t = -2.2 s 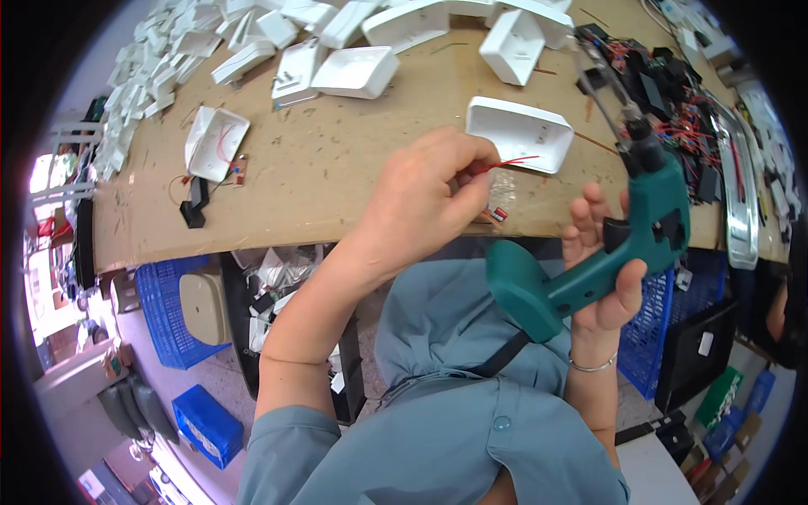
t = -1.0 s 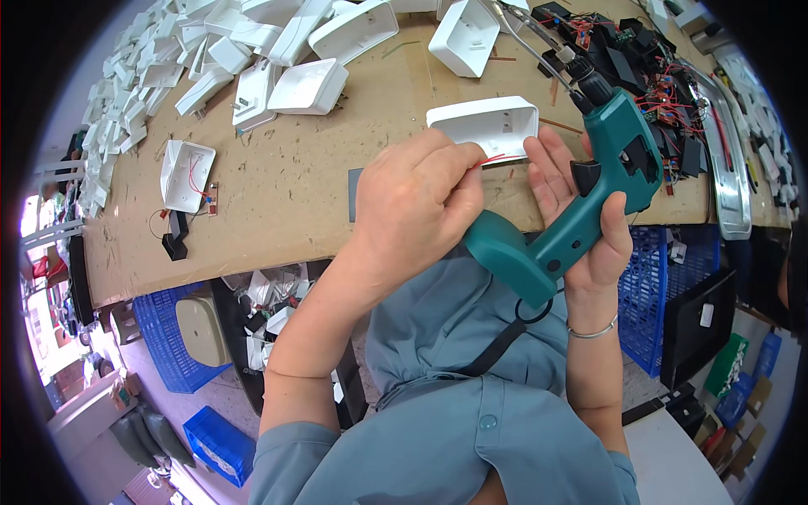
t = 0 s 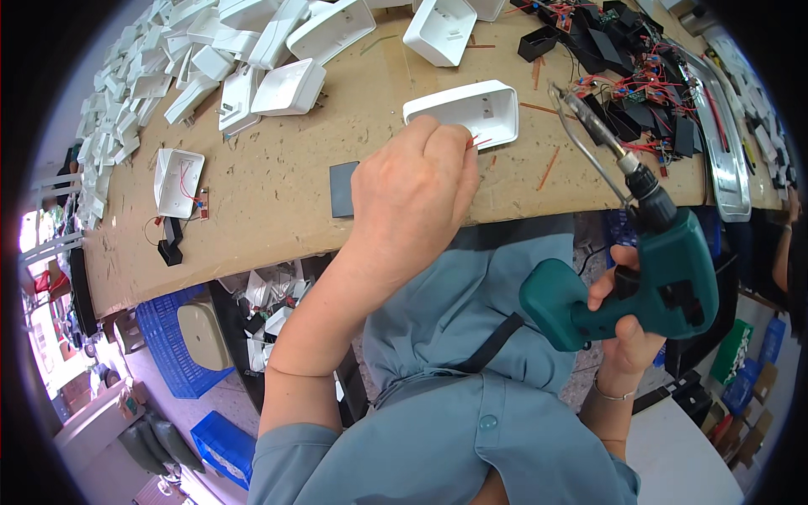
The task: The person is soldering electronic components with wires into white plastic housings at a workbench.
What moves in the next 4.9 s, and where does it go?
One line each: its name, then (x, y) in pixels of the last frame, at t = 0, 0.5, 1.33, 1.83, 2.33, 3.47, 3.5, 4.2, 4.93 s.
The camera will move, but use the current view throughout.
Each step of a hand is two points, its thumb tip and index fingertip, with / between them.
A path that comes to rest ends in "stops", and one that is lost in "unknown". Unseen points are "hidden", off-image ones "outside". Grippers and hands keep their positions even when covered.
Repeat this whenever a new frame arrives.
green soldering gun: (656, 278) (634, 285) (607, 251) (605, 242) (605, 243) (605, 242) (606, 242) (618, 257) (637, 277)
left hand: (466, 159)/(459, 148) (471, 135)/(465, 130) (469, 128)/(465, 120) (468, 128)/(466, 121) (469, 129)/(466, 123) (469, 129)/(464, 123) (469, 129)/(465, 123) (467, 128)/(463, 120) (463, 139)/(461, 123)
right hand: (626, 322)/(639, 239) (594, 331)/(616, 258) (566, 294)/(588, 236) (564, 288)/(584, 236) (564, 289)/(583, 245) (563, 293)/(588, 232) (563, 293)/(588, 231) (574, 305)/(603, 240) (593, 319)/(623, 250)

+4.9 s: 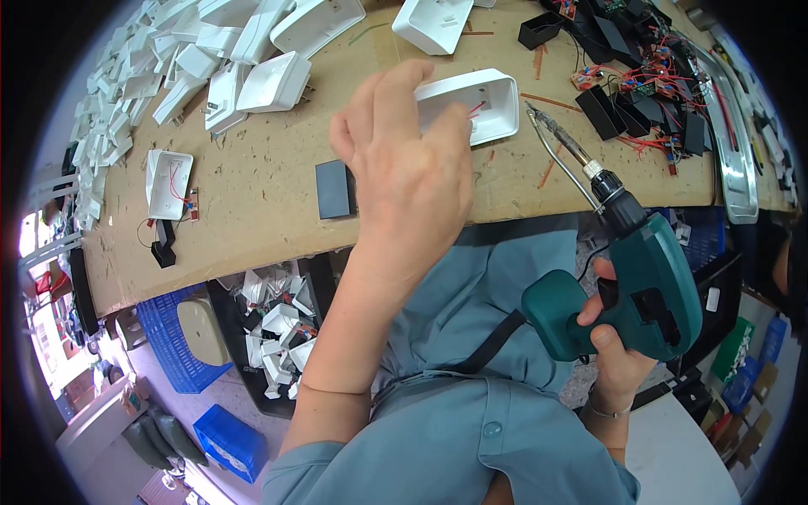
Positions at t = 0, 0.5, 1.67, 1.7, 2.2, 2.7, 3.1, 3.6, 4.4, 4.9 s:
green soldering gun: (644, 285) (644, 287) (627, 271) (626, 269) (620, 244) (620, 238) (620, 239) (622, 244) (620, 243) (636, 267)
left hand: (457, 132)/(455, 116) (465, 148)/(464, 138) (466, 110)/(463, 109) (466, 110)/(464, 108) (466, 114)/(463, 109) (466, 113)/(463, 108) (468, 115)/(462, 110) (467, 116)/(464, 111) (465, 115)/(462, 110) (461, 106)/(461, 96)
right hand: (596, 330)/(629, 254) (598, 331)/(626, 256) (578, 318)/(604, 247) (577, 317)/(603, 246) (571, 287)/(590, 237) (570, 289)/(591, 240) (570, 287)/(590, 250) (572, 296)/(603, 228) (567, 290)/(589, 263) (582, 316)/(618, 240)

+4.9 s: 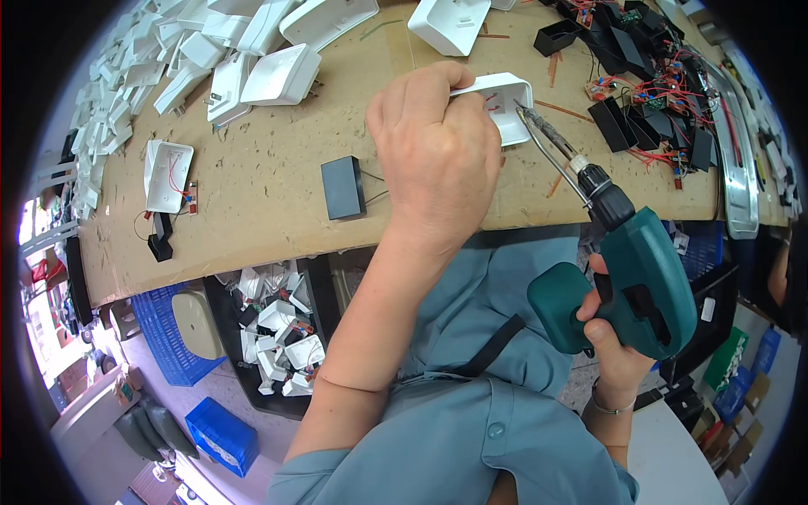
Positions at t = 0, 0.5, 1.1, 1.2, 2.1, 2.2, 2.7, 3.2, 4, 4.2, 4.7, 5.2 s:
green soldering gun: (639, 280) (665, 291) (665, 286) (665, 284) (670, 289) (670, 286) (689, 302) (707, 319) (716, 302) (708, 295) (605, 253) (584, 221)
white plastic housing: (486, 107) (484, 115) (90, 180) (155, 156) (174, 162) stops
black capacitor with circuit board and red wires: (343, 187) (342, 188) (127, 220) (133, 222) (181, 236) stops
white plastic housing: (282, 76) (282, 76) (282, 76) (282, 76) (297, 75) (303, 89) (462, 122) (467, 132) stops
black capacitor with circuit board and red wires: hidden hidden hidden hidden hidden hidden hidden hidden outside (335, 32) (284, 212) (316, 206)
left hand: (475, 111)/(476, 101) (455, 126)/(444, 80) (92, 184)/(97, 172) (148, 166)/(147, 158) (292, 108)/(295, 87) (324, 121)/(329, 104) (491, 186)/(502, 163) (583, 95)/(592, 87) outside (295, 6)/outside (396, 175)/(403, 144) (451, 219)/(463, 197)
right hand: (584, 326)/(622, 252) (623, 331)/(653, 258) (635, 325)/(666, 251) (634, 325)/(665, 250) (637, 329)/(668, 255) (636, 329)/(666, 254) (651, 335)/(678, 274) (677, 348)/(699, 293) (692, 344)/(702, 268) (685, 342)/(695, 259) (614, 325)/(567, 199) (603, 279)/(539, 160)

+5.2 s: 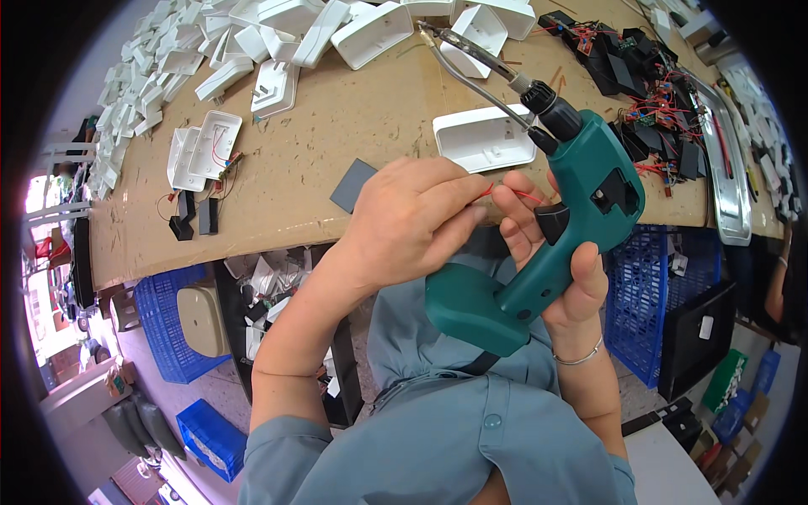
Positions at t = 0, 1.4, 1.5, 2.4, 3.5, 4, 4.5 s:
green soldering gun: (581, 208) (602, 188) (618, 195) (617, 279) (614, 263) (613, 261) (615, 268)
white plastic housing: (485, 138) (485, 138) (485, 138) (497, 132) stops
left hand: (469, 210)/(481, 190) (487, 176)/(492, 168) (490, 182)/(495, 168) (489, 149)/(485, 146) (491, 144)/(488, 138) (491, 144)/(489, 138) (493, 149)/(486, 146)
right hand: (598, 249)/(543, 162) (620, 201)/(575, 142) (632, 216)/(592, 153) (576, 318)/(600, 258) (571, 305)/(593, 258) (570, 305)/(595, 253) (572, 311)/(601, 251)

